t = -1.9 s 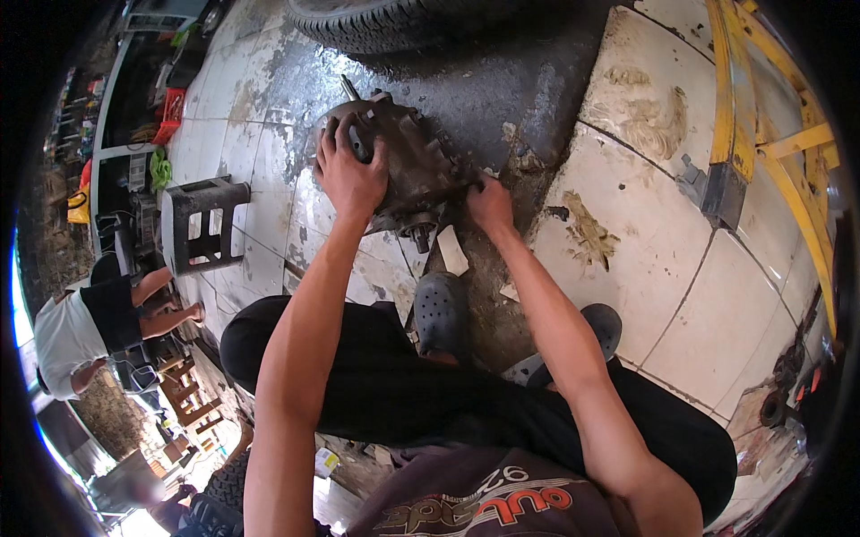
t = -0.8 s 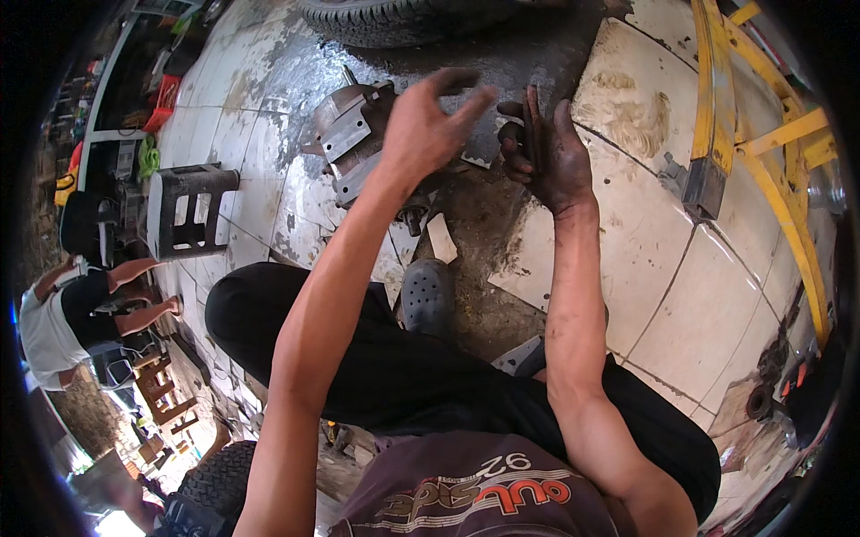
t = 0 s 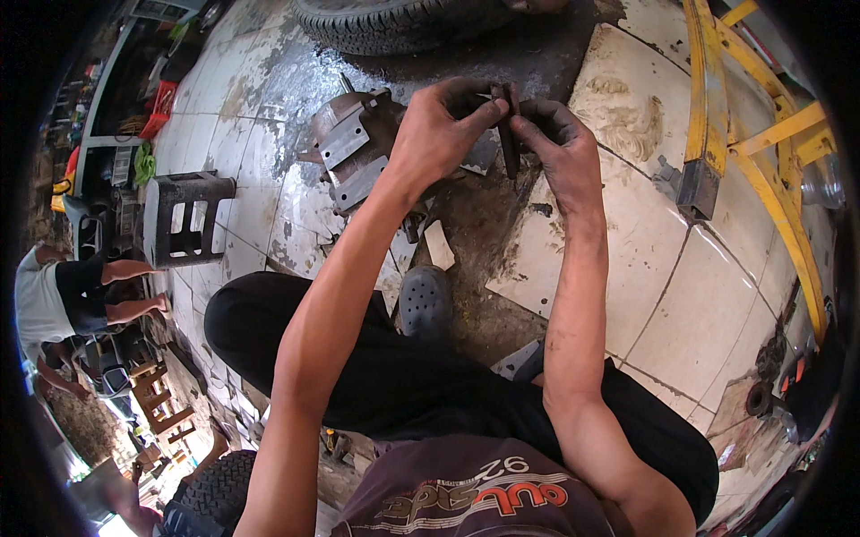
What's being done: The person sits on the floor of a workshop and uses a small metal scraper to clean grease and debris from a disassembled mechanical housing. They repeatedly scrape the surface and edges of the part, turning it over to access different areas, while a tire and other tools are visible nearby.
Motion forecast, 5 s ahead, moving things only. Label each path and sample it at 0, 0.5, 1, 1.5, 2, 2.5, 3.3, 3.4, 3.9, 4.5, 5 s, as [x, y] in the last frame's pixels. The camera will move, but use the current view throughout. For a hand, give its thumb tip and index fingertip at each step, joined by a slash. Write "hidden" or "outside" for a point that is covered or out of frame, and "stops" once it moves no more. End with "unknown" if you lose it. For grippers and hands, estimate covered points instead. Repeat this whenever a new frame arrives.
rusty metal gearbox housing: [363, 150] [363, 150] [391, 160] [389, 156] [397, 151] [391, 149] [392, 152] [388, 155] [386, 155] [395, 149] [384, 156]
small flat metal scraper: [508, 134] [506, 147] [475, 179] [455, 194] [457, 192] [455, 189] [460, 188] [454, 193] [455, 190] [466, 187] [453, 193]
left hand: [508, 110]/[494, 95] [499, 130]/[483, 116] [395, 127]/[355, 104] [398, 129]/[362, 104] [403, 125]/[368, 98] [403, 128]/[367, 102] [404, 127]/[368, 100] [400, 128]/[365, 103] [402, 129]/[366, 103] [408, 123]/[373, 95] [399, 129]/[364, 104]
right hand: [515, 119]/[518, 108] [507, 126]/[499, 124] [481, 171]/[483, 171] [454, 174]/[454, 173] [458, 174]/[456, 176] [459, 165]/[452, 170] [461, 168]/[457, 170] [457, 174]/[451, 175] [458, 168]/[452, 172] [467, 165]/[462, 170] [460, 172]/[449, 179]

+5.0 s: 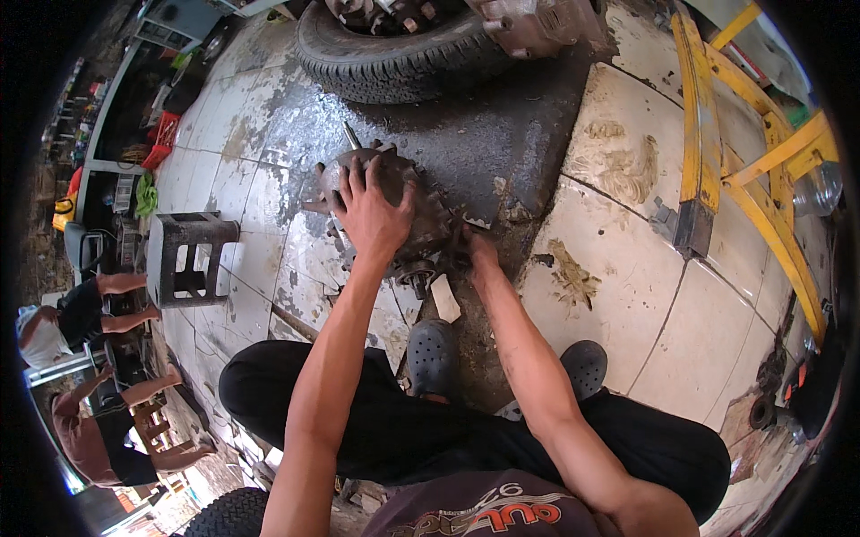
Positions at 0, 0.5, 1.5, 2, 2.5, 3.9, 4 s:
small flat metal scraper: [458, 243] [465, 237] [469, 233] [471, 238] [467, 228] stops

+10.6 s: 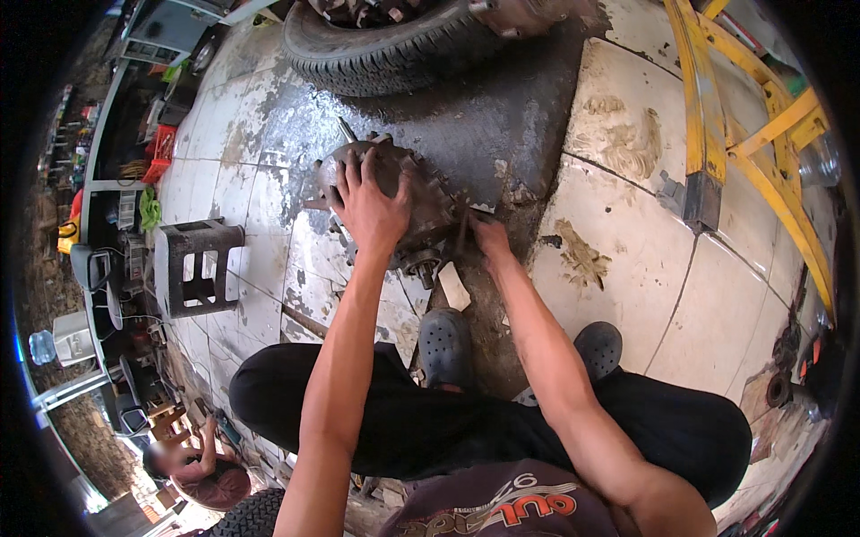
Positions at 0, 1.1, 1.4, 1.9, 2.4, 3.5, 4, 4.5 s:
small flat metal scraper: [464, 231] [467, 228] [470, 214] [480, 206] [577, 211] [491, 234] [471, 213] [448, 220]
left hand: [407, 173]/[371, 149] [409, 172]/[375, 147] [404, 173]/[370, 149] [388, 141]/[383, 149] [487, 242]/[474, 204] [466, 244]/[464, 260] [351, 193]/[344, 204] [351, 149]/[329, 148]
right hand: [471, 210]/[468, 213] [472, 216]/[466, 213] [471, 207]/[471, 214] [504, 197]/[504, 206] [595, 216]/[587, 214] [494, 209]/[488, 213] [461, 204]/[464, 209] [424, 225]/[446, 199]

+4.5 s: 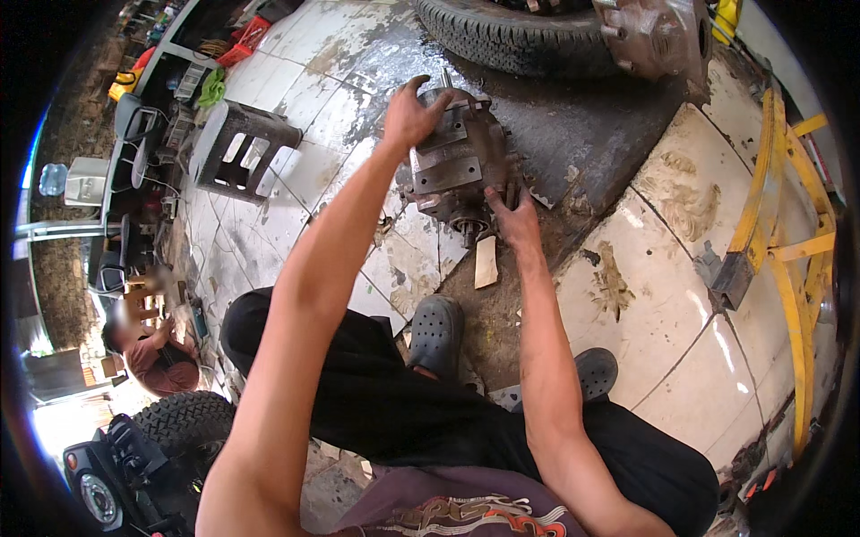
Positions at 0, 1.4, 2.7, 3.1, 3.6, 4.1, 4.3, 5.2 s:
rusty metal gearbox housing: [460, 161] [453, 169] [449, 154] [440, 143] stops
small flat metal scraper: [511, 196] [520, 157] [502, 172] [498, 194] [498, 178] [497, 168] [492, 178] [497, 167]
left hand: [454, 94]/[432, 87] [407, 110]/[380, 130] [469, 128]/[460, 130] [479, 137]/[473, 137] [478, 133]/[470, 134] [474, 130]/[465, 130] stops
right hand: [489, 189]/[515, 178] [501, 150]/[508, 150] [495, 183]/[503, 152] [486, 196]/[514, 168] [481, 188]/[513, 160] [483, 188]/[509, 155] [480, 191]/[510, 155] [487, 190]/[508, 160]

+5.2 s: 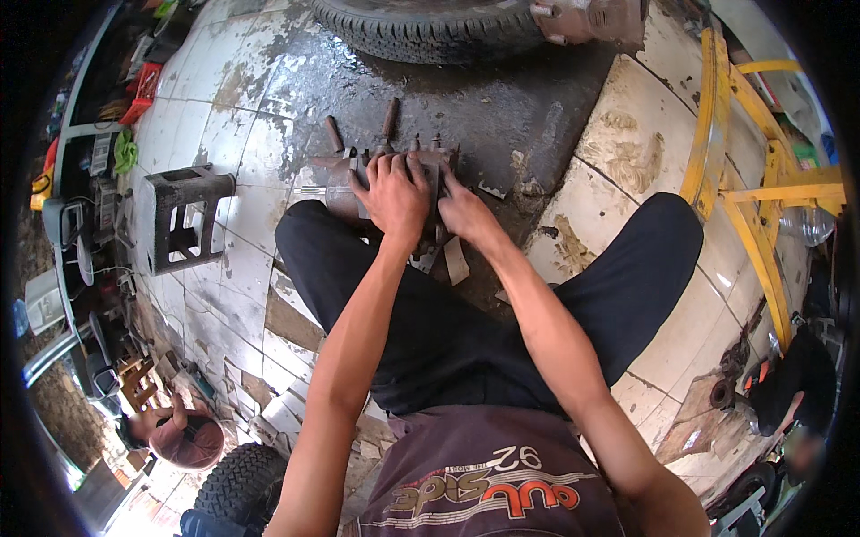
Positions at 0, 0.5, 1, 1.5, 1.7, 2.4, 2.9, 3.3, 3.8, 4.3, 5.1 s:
rusty metal gearbox housing: [386, 192] [387, 191] [391, 188] [389, 190] [389, 189] [393, 189] [402, 192] [402, 192] [404, 194] [390, 195] hidden
small flat metal scraper: [442, 185] [442, 194] [446, 200] [441, 197] [441, 184] [446, 213] [530, 174] [518, 167] [497, 166] [464, 166] [462, 166]
left hand: [412, 159]/[400, 157] [413, 158]/[401, 159] [414, 159]/[401, 159] [414, 161]/[401, 161] [416, 161]/[403, 160] [414, 160]/[402, 159] [444, 186]/[427, 148] [440, 195]/[434, 159] [410, 158]/[391, 146] [409, 158]/[387, 154] unknown
right hand: [440, 214]/[450, 172] [444, 213]/[447, 168] [444, 216]/[446, 172] [440, 216]/[448, 174] [440, 208]/[446, 172] [453, 235]/[441, 192] [533, 190]/[522, 161] [521, 184]/[516, 157] [496, 166]/[496, 157] [448, 167]/[457, 165] [448, 161]/[459, 165]

